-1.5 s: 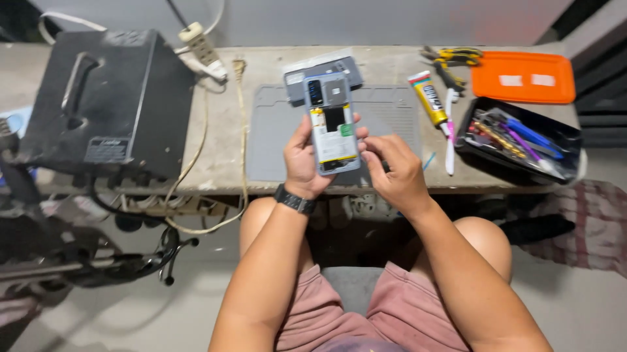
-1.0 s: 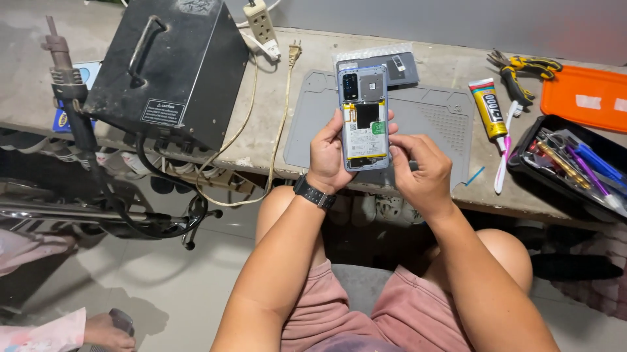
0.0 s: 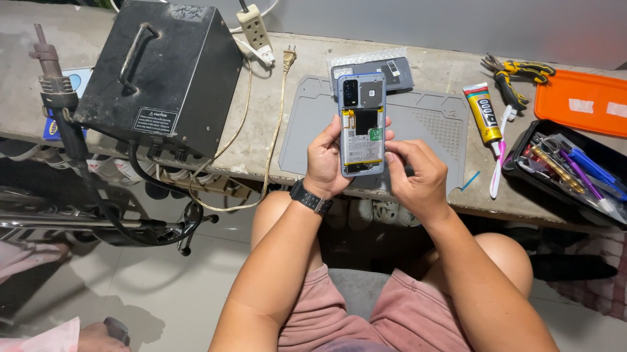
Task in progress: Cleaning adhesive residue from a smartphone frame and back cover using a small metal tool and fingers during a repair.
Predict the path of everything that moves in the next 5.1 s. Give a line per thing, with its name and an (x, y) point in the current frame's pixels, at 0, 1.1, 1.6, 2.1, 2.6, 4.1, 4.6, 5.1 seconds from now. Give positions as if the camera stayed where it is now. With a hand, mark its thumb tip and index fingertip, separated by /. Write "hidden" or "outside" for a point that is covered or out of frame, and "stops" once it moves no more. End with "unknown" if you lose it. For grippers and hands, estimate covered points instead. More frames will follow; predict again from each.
smartphone body with cracked screen: (362, 128) (376, 129) (370, 126) (363, 125) (373, 130) (390, 142) (389, 141) (400, 133)
blue phone midframe: (362, 124) (385, 130) (380, 128) (373, 127) (380, 132) (396, 143) (395, 141) (405, 134)
left hand: (342, 115)/(371, 106) (384, 149)/(363, 99) (377, 143)/(353, 98) (375, 138)/(342, 88) (378, 150)/(357, 91) (390, 169)/(388, 104) (387, 173)/(389, 106) (395, 162)/(406, 94)
right hand: (389, 150)/(387, 143) (392, 154)/(388, 138) (387, 168)/(386, 135) (378, 176)/(380, 136) (381, 173)/(384, 139) (401, 161)/(424, 110) (417, 147)/(425, 118) (434, 140)/(427, 122)

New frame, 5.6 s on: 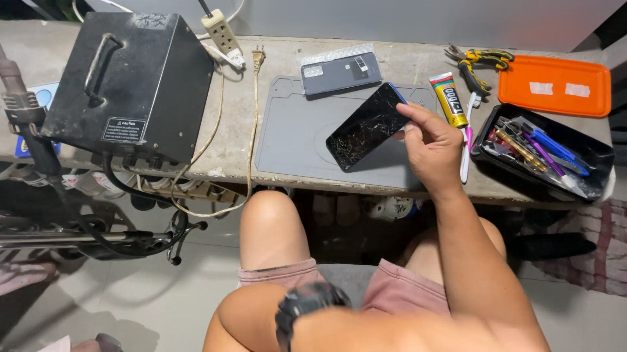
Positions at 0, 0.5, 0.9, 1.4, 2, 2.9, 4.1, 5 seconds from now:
smartphone body with cracked screen: (369, 127) (370, 122) (368, 121) (367, 125) (369, 133) (372, 132) (320, 119) (351, 123)
blue phone midframe: (372, 127) (373, 122) (371, 120) (371, 124) (375, 133) (375, 132) (326, 111) (363, 124)
left hand: (420, 280)/(452, 262) (357, 264)/(357, 266) (375, 141)/(361, 93) (375, 151)/(366, 92) (369, 156)/(384, 105) (353, 155)/(390, 115) (335, 110)/(295, 98) (345, 120)/(333, 78)
right hand: (410, 126)/(400, 107) (410, 121)/(405, 100) (407, 119)/(408, 103) (403, 133)/(401, 121) (411, 144)/(412, 132) (404, 146)/(392, 127) (354, 149)/(344, 144) (362, 152)/(364, 148)

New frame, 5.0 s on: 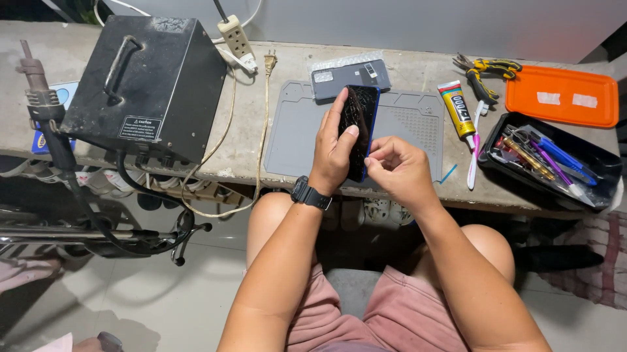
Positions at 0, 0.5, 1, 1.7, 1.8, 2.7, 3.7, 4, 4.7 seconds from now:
smartphone body with cracked screen: (359, 132) (351, 129) (355, 130) (369, 135) (371, 136) (376, 139) (359, 137) (356, 144) (359, 140)
blue phone midframe: (370, 133) (363, 129) (367, 130) (379, 139) (380, 139) (383, 141) (365, 135) stops
left hand: (353, 128)/(342, 88) (355, 125)/(334, 86) (359, 127)/(336, 84) (372, 138)/(360, 91) (375, 141)/(363, 93) (386, 162)/(364, 98) (357, 163)/(381, 108) (353, 170)/(389, 122) (351, 168)/(382, 107)
right hand: (368, 161)/(371, 157) (365, 166)/(367, 164) (366, 167)/(369, 163) (377, 156)/(383, 154) (380, 153)/(386, 151) (399, 145)/(407, 110) (399, 155)/(397, 144) (399, 158)/(400, 130) (402, 146)/(397, 133)

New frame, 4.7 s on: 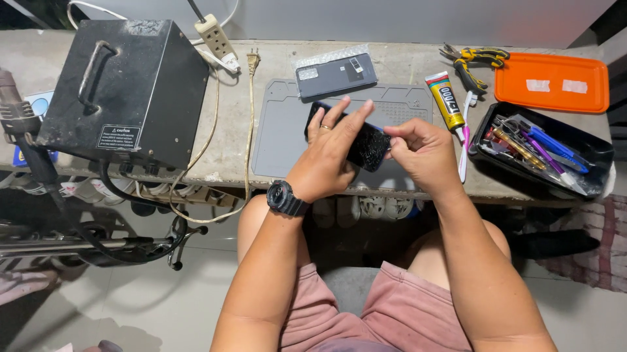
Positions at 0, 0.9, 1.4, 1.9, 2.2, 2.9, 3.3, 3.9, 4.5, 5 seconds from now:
smartphone body with cracked screen: (348, 137) (315, 123) (328, 121) (334, 124) (339, 125) (305, 128) (315, 129) (322, 132) stops
blue phone midframe: (351, 134) (324, 117) (333, 119) (338, 122) (342, 123) (304, 126) (315, 127) (322, 130) (319, 133) (329, 129)
left hand: (341, 166)/(368, 103) (326, 108)/(289, 91) (349, 127)/(299, 71) (352, 133)/(309, 70) (356, 138)/(318, 70) (281, 105)/(316, 87) (291, 110)/(321, 93) (290, 113)/(322, 95) stops
right hand: (392, 141)/(386, 128) (355, 162)/(348, 155) (350, 168)/(355, 165) (351, 170)/(357, 168) (352, 169)/(358, 168) (335, 167)/(335, 156) (332, 171)/(337, 149) (323, 181)/(337, 140) (324, 178)/(333, 141) (334, 171)/(347, 137)

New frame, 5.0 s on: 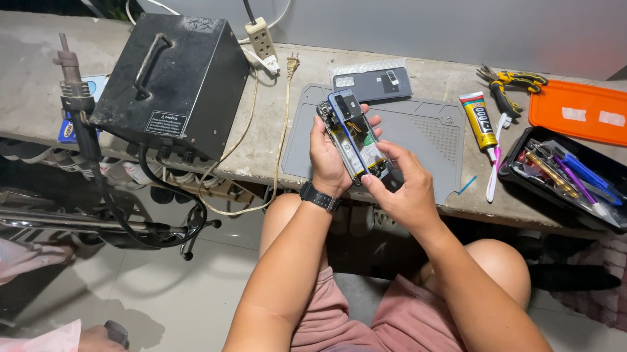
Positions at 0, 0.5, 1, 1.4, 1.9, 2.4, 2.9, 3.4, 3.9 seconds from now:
blue phone midframe: (361, 137) (373, 128) (390, 123) (389, 123) (389, 117) (408, 107) (424, 108) (465, 84) (436, 109)
left hand: (319, 119)/(352, 103) (323, 115)/(359, 103) (329, 113)/(366, 102) (326, 115)/(361, 104) (319, 115)/(355, 104) (309, 116)/(342, 103) (317, 116)/(349, 111) (319, 118)/(352, 115) (328, 114)/(365, 122)
right hand: (363, 177)/(379, 145) (384, 168)/(388, 144) (413, 154)/(398, 141) (415, 151)/(396, 141) (420, 147)/(398, 139) (445, 145)/(420, 133) (466, 141)/(438, 132) (489, 127)/(469, 116) (460, 125)/(460, 114)

